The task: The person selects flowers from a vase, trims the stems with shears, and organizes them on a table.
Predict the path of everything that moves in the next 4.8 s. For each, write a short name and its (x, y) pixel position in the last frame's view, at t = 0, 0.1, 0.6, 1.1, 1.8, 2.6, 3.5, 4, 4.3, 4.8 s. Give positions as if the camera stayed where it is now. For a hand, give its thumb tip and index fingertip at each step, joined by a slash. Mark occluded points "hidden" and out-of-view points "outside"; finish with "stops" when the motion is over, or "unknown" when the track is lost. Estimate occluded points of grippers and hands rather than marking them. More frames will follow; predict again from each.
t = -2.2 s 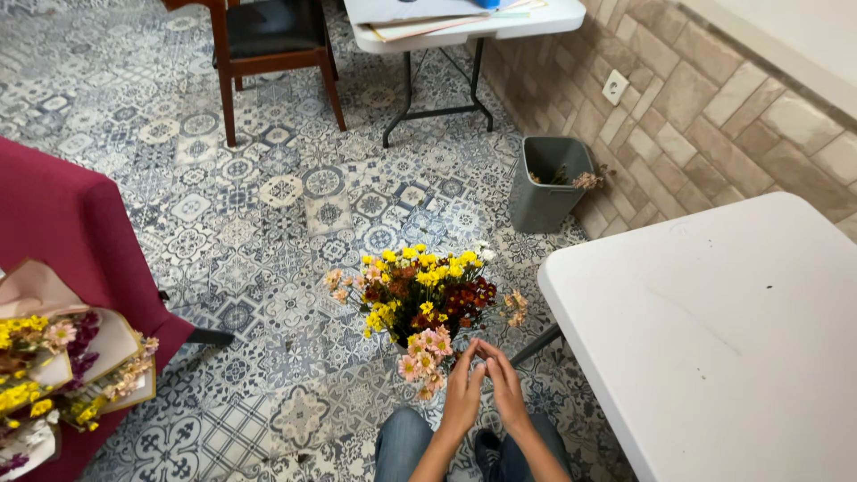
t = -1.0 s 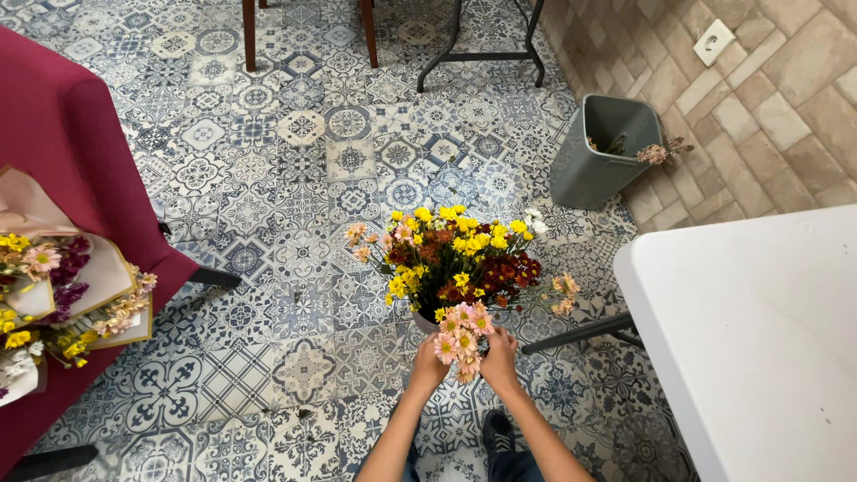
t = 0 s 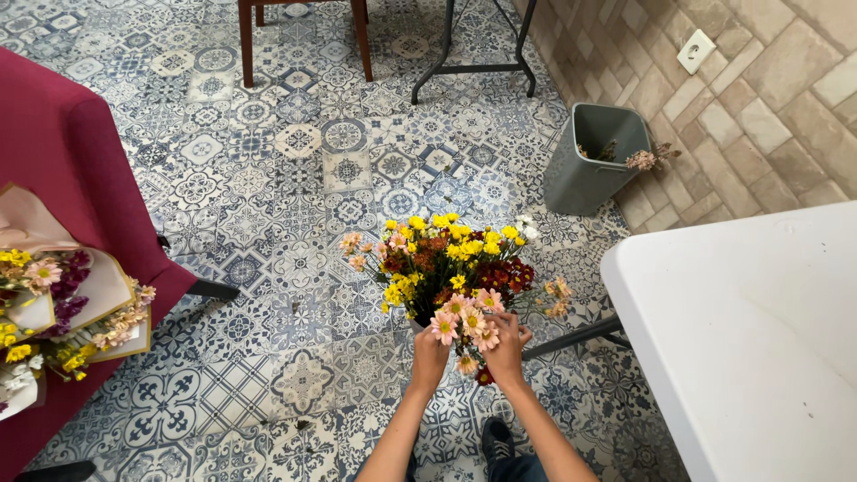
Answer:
peach chrysanthemum stem: (466, 325) (467, 324) (469, 319) (476, 315) (552, 304) outside hidden outside outside outside
left hand: (448, 331)/(456, 340) (449, 330)/(456, 336) (449, 327)/(452, 320) (452, 323)/(458, 310) (499, 294)/(503, 315) outside outside outside outside outside
right hand: (483, 331)/(481, 331) (482, 330)/(481, 328) (472, 332)/(480, 311) (465, 326)/(480, 301) (520, 295)/(532, 276) (847, 447)/outside outside outside outside outside

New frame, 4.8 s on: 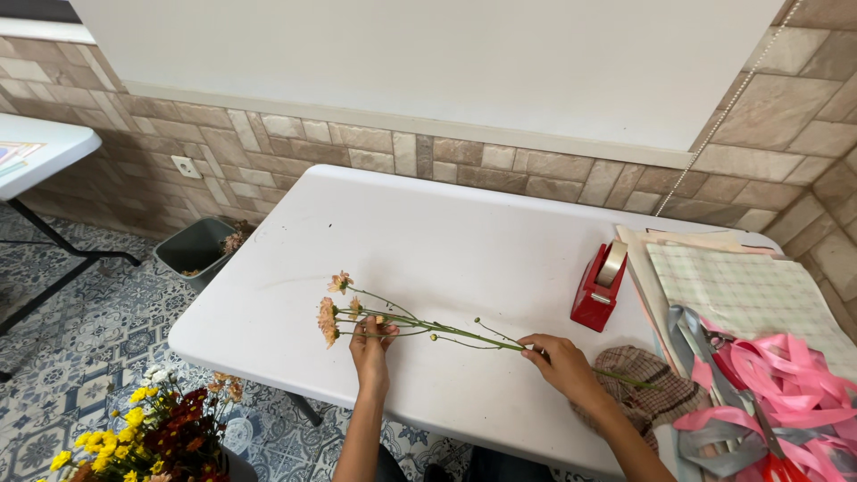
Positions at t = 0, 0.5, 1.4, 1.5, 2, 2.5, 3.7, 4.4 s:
peach chrysanthemum stem: (449, 329) (463, 327) (476, 336) stops
red-handled pruning shears: (724, 359) (724, 359) (724, 359) (724, 359) (724, 359) (724, 359) (724, 359) (743, 332)
tangle of pink and grey ribbons: (777, 391) (777, 391) (777, 391) (777, 391) (777, 391) (777, 391) (777, 391) (825, 408)
left hand: (370, 317)/(379, 321) (400, 330)/(407, 330) (454, 338)/(456, 324) (455, 339)/(456, 325) (456, 339)/(456, 325) (458, 342)/(455, 327) (481, 346)/(481, 339) (479, 344)/(478, 338)
right hand: (522, 352)/(517, 344) (532, 341)/(525, 334) (531, 346)/(526, 341) (533, 347)/(526, 341) (545, 352)/(537, 338) (693, 398)/(694, 388) (721, 395)/(724, 383) (736, 344)/(742, 333)

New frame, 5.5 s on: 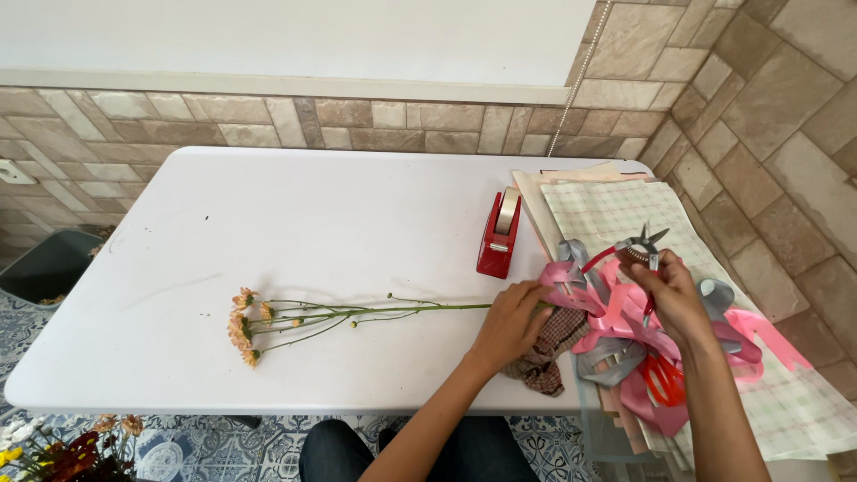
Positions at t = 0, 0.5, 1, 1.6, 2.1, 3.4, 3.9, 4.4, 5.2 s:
red-handled pruning shears: (635, 258) (597, 288) (607, 297) (575, 311) (646, 266) (568, 327) (572, 318) (523, 287) (514, 283)
left hand: (551, 314)/(552, 292) (555, 290)/(558, 284) (460, 257)/(471, 238) (465, 263)/(466, 258) (495, 262)/(483, 241) (503, 301)/(497, 302) (499, 304)/(494, 303) (407, 319)/(406, 303) (372, 312)/(381, 303)
right hand: (637, 265)/(649, 267) (599, 294)/(589, 288) (620, 296)/(605, 288) (561, 324)/(568, 294) (624, 289)/(636, 265) (562, 339)/(553, 335) (559, 325)/(564, 324) (510, 289)/(521, 273) (507, 289)/(513, 274)

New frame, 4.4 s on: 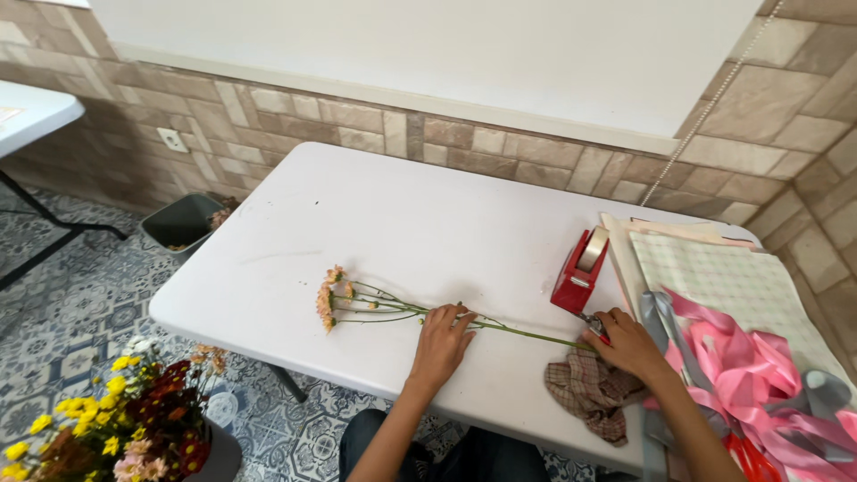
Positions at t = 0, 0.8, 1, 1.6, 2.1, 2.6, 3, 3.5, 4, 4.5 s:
dark red chrysanthemum stem: (194, 453) (194, 453) (194, 453) (194, 453) (194, 453) (194, 453) (194, 453) (200, 436) (157, 436) (152, 419)
left hand: (474, 332)/(477, 317) (440, 319)/(450, 312) (431, 319)/(433, 306) (265, 379)/(272, 370) (155, 466)/(155, 455) outside (173, 474)/(156, 469) (153, 465)/(144, 457) (162, 458)/(152, 453) (157, 465)/(147, 469)
right hand: (582, 329)/(595, 316) (577, 329)/(585, 316) (534, 316)/(548, 319) (313, 348)/(315, 344) (189, 422)/(195, 424) (206, 422)/(200, 426) (216, 429)/(212, 435) (228, 437)/(228, 439) (200, 435)/(189, 433) (195, 416)/(204, 421)

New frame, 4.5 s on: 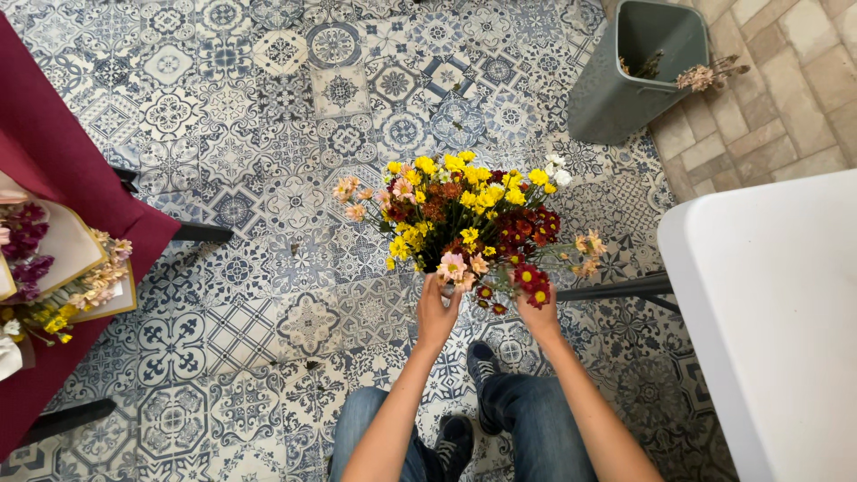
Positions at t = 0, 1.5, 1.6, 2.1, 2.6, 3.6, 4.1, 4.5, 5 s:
dark red chrysanthemum stem: (518, 287) hidden hidden hidden hidden outside outside outside outside
left hand: (459, 290)/(451, 283) outside outside outside outside outside outside outside outside
right hand: (511, 279)/(509, 288) outside outside outside outside outside outside outside outside

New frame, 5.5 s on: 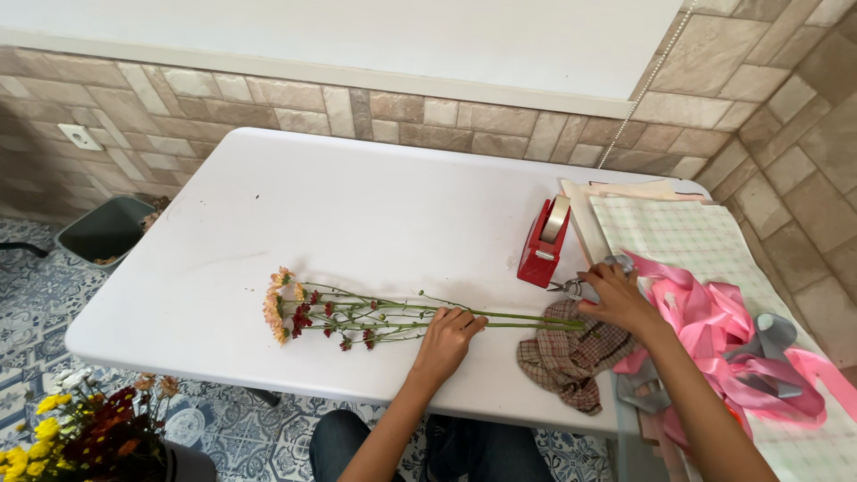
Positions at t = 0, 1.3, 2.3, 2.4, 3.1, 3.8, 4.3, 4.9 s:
dark red chrysanthemum stem: (428, 324) (429, 324) (425, 297) (424, 301) (421, 278) (331, 319) (331, 319) hidden
red-handled pruning shears: (576, 289) (597, 356) (599, 313) (595, 304) (573, 289) (578, 304) hidden hidden
left hand: (482, 322)/(484, 324) (473, 322)/(484, 320) (445, 303)/(462, 300) (458, 311)/(464, 304) (456, 296)/(460, 284) (305, 343)/(306, 342) (115, 477)/(109, 462) outside
right hand: (573, 305)/(578, 277) (586, 361)/(589, 360) (584, 322)/(607, 311) (577, 312)/(602, 304) (558, 293)/(589, 298) (442, 277)/(461, 262) (211, 385)/(216, 372) outside

